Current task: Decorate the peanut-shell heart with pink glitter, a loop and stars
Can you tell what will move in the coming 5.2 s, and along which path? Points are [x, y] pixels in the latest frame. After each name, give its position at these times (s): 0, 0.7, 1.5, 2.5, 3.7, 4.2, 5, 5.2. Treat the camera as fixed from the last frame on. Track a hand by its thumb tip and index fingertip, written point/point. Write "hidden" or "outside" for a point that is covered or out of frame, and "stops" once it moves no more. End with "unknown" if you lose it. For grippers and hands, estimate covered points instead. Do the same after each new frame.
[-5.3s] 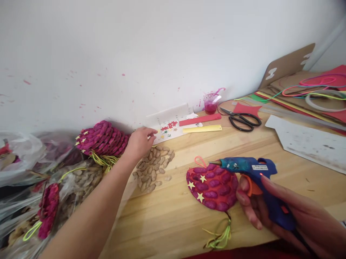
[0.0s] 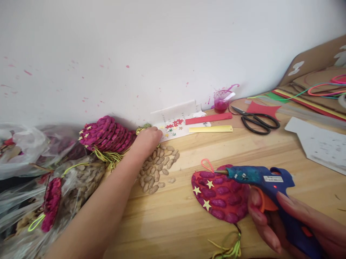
blue hot glue gun: [268, 183] [271, 179] [279, 211] [283, 206] [284, 217] [283, 215] [285, 217] [295, 197]
small gold star: hidden [167, 137] [239, 245] [206, 200] [203, 201] [203, 201] [202, 198] [208, 200]
left hand: [159, 136]/[159, 140] [169, 140]/[167, 144] [245, 258]/[237, 252] [207, 204]/[202, 203] [202, 205]/[199, 205] [201, 204]/[199, 205] [198, 200]/[198, 202] [206, 204]/[205, 205]
right hand: [274, 193]/[259, 205] [269, 189]/[261, 207] outside/[252, 247] [265, 230]/[295, 254] [277, 241]/[276, 240] [277, 240]/[287, 243] [282, 240]/outside [292, 209]/[284, 220]

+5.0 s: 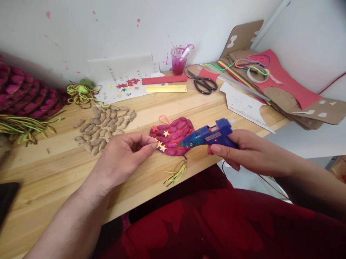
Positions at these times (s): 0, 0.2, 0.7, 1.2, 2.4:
blue hot glue gun: [212, 135] [218, 119] [213, 116] stops
small gold star: [159, 144] [164, 144] [177, 144] stops
left hand: [156, 145]/[156, 148] [162, 146]/[162, 149] [173, 145]/[174, 149] [170, 146]/[171, 148] [165, 155]/[177, 146]
right hand: [208, 147]/[219, 156] [215, 124]/[211, 138] [209, 120]/[207, 132] [211, 120]/[208, 135] [211, 121]/[206, 136]

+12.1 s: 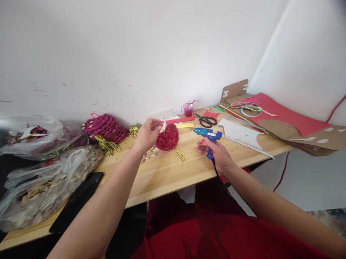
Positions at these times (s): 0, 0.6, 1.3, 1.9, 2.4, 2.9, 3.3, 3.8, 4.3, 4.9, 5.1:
blue hot glue gun: [210, 135] [210, 135] [211, 134] [212, 135] [211, 135] [211, 135] [211, 135] [211, 135] [200, 142] [191, 142] [191, 142]
pink peanut-shell heart with yellow loop: [167, 137] [165, 140] [177, 163] [181, 152] [182, 144] stops
left hand: [162, 131]/[161, 124] [159, 126]/[155, 128] [178, 139]/[173, 142] [175, 139]/[176, 136] [177, 140]/[180, 138] [172, 134]/[172, 140] [172, 161]/[170, 159] [174, 155]/[173, 159] [174, 147]/[172, 149] [174, 171]/[176, 177] [172, 166]/[176, 167]
right hand: [204, 137]/[201, 141] [203, 137]/[200, 142] [205, 135]/[203, 142] [207, 136]/[203, 142] [206, 137]/[203, 142] [206, 137]/[203, 142] [205, 137]/[203, 142] [206, 136]/[203, 142] [195, 145]/[190, 147] [187, 144]/[182, 149] [188, 144]/[183, 149]

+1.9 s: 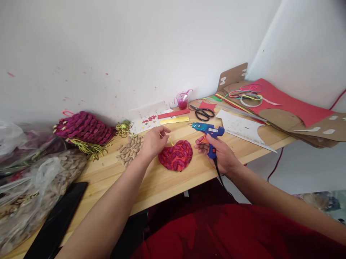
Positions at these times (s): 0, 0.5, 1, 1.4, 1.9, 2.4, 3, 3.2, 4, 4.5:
blue hot glue gun: [211, 132] [210, 131] [211, 132] [210, 132] [211, 133] [198, 141] [187, 143] [188, 144] [195, 161] [213, 136]
pink peanut-shell heart with yellow loop: [176, 156] [176, 147] [176, 151] stops
left hand: [169, 138]/[170, 133] [171, 140]/[175, 136] [165, 132]/[165, 139] [167, 162]/[165, 159] [168, 158]/[168, 162] [168, 150]/[166, 152] [169, 179]/[172, 184] [167, 172]/[171, 171] [174, 175]/[190, 174] [186, 207]/[192, 219]
right hand: [206, 133]/[201, 139] [205, 134]/[201, 140] [205, 134]/[201, 140] [204, 135]/[201, 140] [205, 134]/[201, 140] [193, 147]/[186, 147] [183, 147]/[177, 152] [184, 148]/[179, 152] [197, 166]/[195, 183] [212, 139]/[206, 149]

